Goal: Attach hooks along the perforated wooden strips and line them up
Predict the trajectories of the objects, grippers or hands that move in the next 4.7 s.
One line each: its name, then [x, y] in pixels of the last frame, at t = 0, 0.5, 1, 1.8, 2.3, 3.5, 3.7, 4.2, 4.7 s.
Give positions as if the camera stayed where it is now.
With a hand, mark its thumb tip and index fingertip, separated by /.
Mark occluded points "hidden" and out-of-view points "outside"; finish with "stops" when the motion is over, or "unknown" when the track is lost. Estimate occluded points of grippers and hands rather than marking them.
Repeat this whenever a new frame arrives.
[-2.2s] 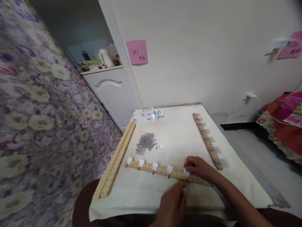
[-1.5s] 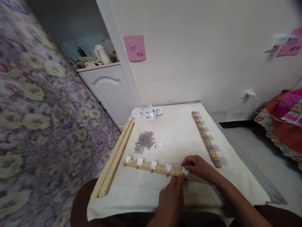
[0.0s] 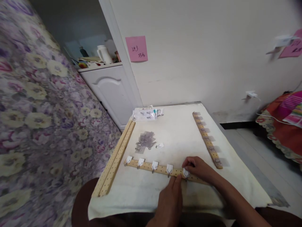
white adhesive hook: [160, 145] [160, 145] [160, 145] [160, 145] [160, 145] [161, 145] [160, 144] [191, 157] [202, 166]
left hand: [179, 190]/[182, 175] [179, 191]/[182, 176] [180, 192]/[184, 174] [180, 189]/[186, 174] [181, 186]/[186, 175] [157, 146]/[157, 147] [158, 146]/[158, 148] [186, 165]/[189, 168] [199, 178]/[202, 179]
right hand: [187, 168]/[184, 169] [187, 168]/[184, 169] [186, 168]/[183, 169] [188, 174]/[184, 170] [188, 174]/[184, 169] [188, 167]/[186, 165] [189, 162]/[187, 161] [195, 155]/[194, 156] [202, 165]/[203, 166]

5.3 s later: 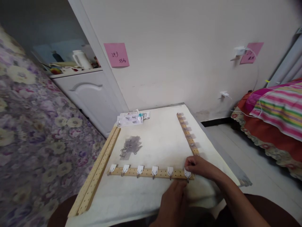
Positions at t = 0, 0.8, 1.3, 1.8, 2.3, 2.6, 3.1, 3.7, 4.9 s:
left hand: [183, 196]/[189, 186] [183, 195]/[189, 183] [183, 193]/[188, 181] [183, 192]/[186, 176] [183, 192]/[186, 176] [183, 192]/[185, 175] [182, 193]/[188, 175] [183, 192]/[188, 176] [141, 207]/[146, 205]
right hand: [189, 170]/[188, 171] [189, 170]/[188, 170] [189, 169]/[187, 170] [188, 169]/[188, 170] [189, 169]/[188, 170] [189, 169]/[187, 170] [189, 169]/[187, 170] [190, 174]/[187, 171] [177, 164]/[179, 167]

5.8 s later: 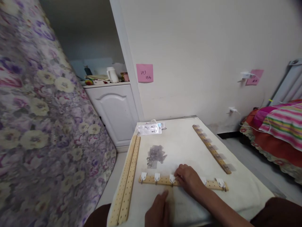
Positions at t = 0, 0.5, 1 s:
left hand: [164, 205]/[167, 195] [170, 192]/[171, 180] [169, 191]/[172, 181]

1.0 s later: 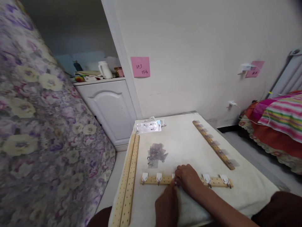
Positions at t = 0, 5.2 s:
perforated wooden strip: [132, 177] [132, 166]
left hand: [173, 192]/[175, 180] [129, 203]/[124, 196]
right hand: [177, 177]/[178, 181] [197, 180]/[198, 183]

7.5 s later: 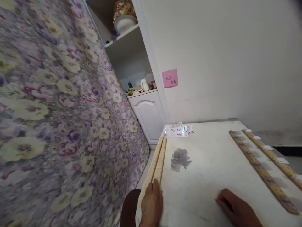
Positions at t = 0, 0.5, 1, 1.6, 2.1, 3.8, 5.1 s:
perforated wooden strip: [160, 167] [164, 162] [207, 185] [212, 187] [208, 187] [197, 189] [181, 181]
left hand: [157, 191]/[156, 180] [160, 189]/[156, 180] [174, 218]/[178, 200] [175, 190]/[177, 182] [166, 190]/[165, 176] [162, 189]/[162, 182] [156, 167]/[159, 167]
right hand: [218, 199]/[222, 206] [219, 197]/[221, 202] [244, 182]/[250, 171] [262, 202]/[264, 192] [273, 212]/[273, 205] [265, 211]/[275, 207] [188, 161]/[185, 164]

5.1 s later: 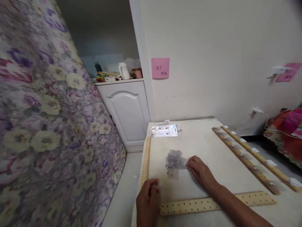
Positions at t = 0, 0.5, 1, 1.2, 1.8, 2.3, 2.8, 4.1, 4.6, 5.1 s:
clear adhesive hook: [185, 165] [191, 170] [181, 194] [180, 195] [178, 197] [179, 196] [177, 196] [178, 195] [172, 201] [166, 205]
left hand: [156, 185]/[158, 183] [162, 188]/[165, 187] [178, 196]/[178, 197] [178, 198]/[178, 200] [175, 196]/[172, 204] [177, 199]/[173, 207] [175, 195]/[173, 202] [175, 196]/[173, 203] [157, 211]/[157, 208] [164, 222]/[163, 212]
right hand: [191, 166]/[188, 170] [193, 169]/[193, 169] [181, 185]/[181, 183] [181, 187]/[183, 188] [183, 193]/[180, 181] [186, 193]/[181, 187] [180, 197]/[182, 198] [183, 190]/[181, 187] [174, 190]/[168, 191] [169, 195]/[163, 196]

